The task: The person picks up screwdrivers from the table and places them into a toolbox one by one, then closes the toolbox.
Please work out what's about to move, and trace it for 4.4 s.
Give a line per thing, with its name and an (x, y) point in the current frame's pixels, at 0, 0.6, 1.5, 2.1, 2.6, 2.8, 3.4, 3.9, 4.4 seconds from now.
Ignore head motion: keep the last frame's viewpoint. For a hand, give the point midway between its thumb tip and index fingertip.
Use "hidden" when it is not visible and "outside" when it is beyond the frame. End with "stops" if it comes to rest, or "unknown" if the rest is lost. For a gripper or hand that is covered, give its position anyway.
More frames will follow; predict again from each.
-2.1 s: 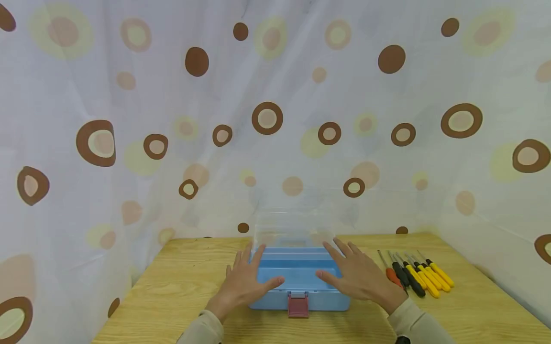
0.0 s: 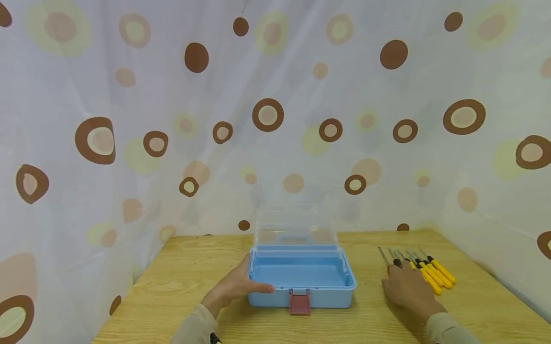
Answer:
orange and black screwdriver: (387, 263) (391, 270) (394, 258) (390, 245) (377, 239) (366, 238) (339, 248) (323, 260) (317, 274)
right hand: (389, 274) (397, 279) (400, 260) (401, 244) (391, 236) (381, 236) (356, 242) (340, 250) (331, 258)

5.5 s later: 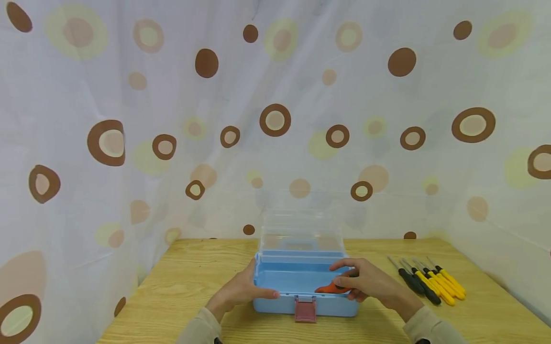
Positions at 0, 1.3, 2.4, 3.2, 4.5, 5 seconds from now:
right hand: (336, 269) (337, 270) (356, 258) (386, 255) (407, 270) (407, 279)

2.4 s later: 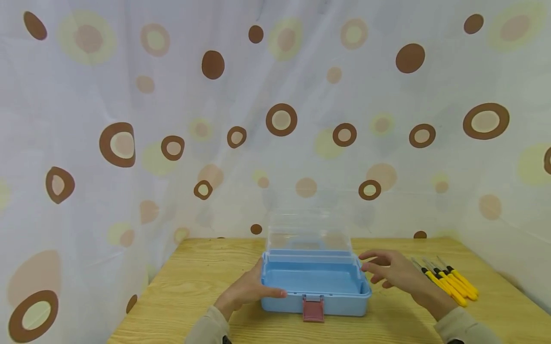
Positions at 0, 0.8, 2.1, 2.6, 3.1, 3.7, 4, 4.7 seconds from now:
screwdriver with thick dark handle: (416, 276) (416, 276) (416, 276) (416, 276) (416, 275) (416, 274) (419, 268) (410, 258)
right hand: (364, 257) (395, 254) (417, 270) (417, 280) (418, 279) (420, 274) (425, 267) (421, 251)

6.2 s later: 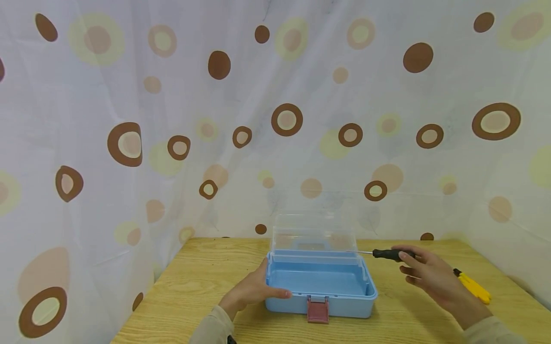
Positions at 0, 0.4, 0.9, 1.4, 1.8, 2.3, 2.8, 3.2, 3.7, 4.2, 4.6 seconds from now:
screwdriver with thick dark handle: (384, 254) (372, 257) (356, 264) (346, 269) (339, 271) (334, 287) stops
right hand: (395, 248) (382, 250) (368, 255) (357, 258) (350, 260) (347, 264) (351, 262) (354, 261) (365, 261) (378, 260) (392, 257)

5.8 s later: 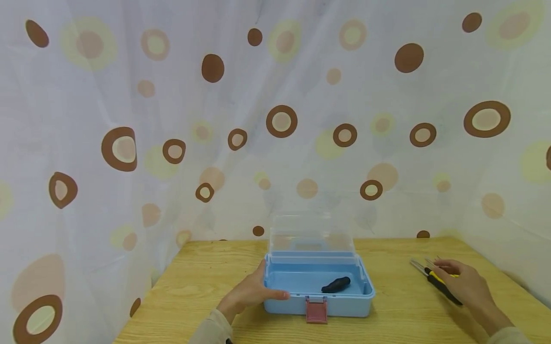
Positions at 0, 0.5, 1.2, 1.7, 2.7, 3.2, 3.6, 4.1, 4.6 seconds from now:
screwdriver with slim black handle: (437, 283) (437, 283) (437, 283) (436, 282) (434, 273) (436, 264) (432, 260) (423, 257) (418, 253)
right hand: (433, 259) (439, 267) (440, 282) (440, 289) (441, 271) (442, 261) (438, 254) (431, 249) (425, 247)

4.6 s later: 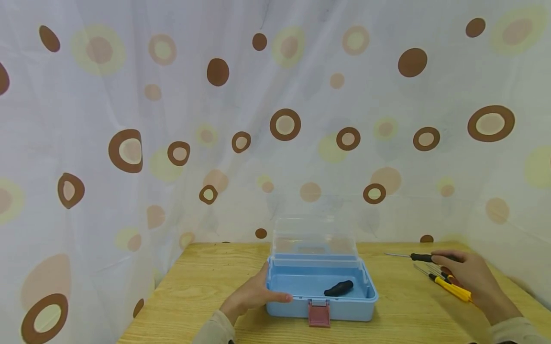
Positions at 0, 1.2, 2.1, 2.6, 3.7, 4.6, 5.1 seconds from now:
screwdriver with slim black handle: (422, 257) (398, 255) (370, 259) (357, 263) (345, 275) (354, 296) (354, 296)
right hand: (429, 251) (406, 250) (380, 253) (366, 256) (353, 266) stops

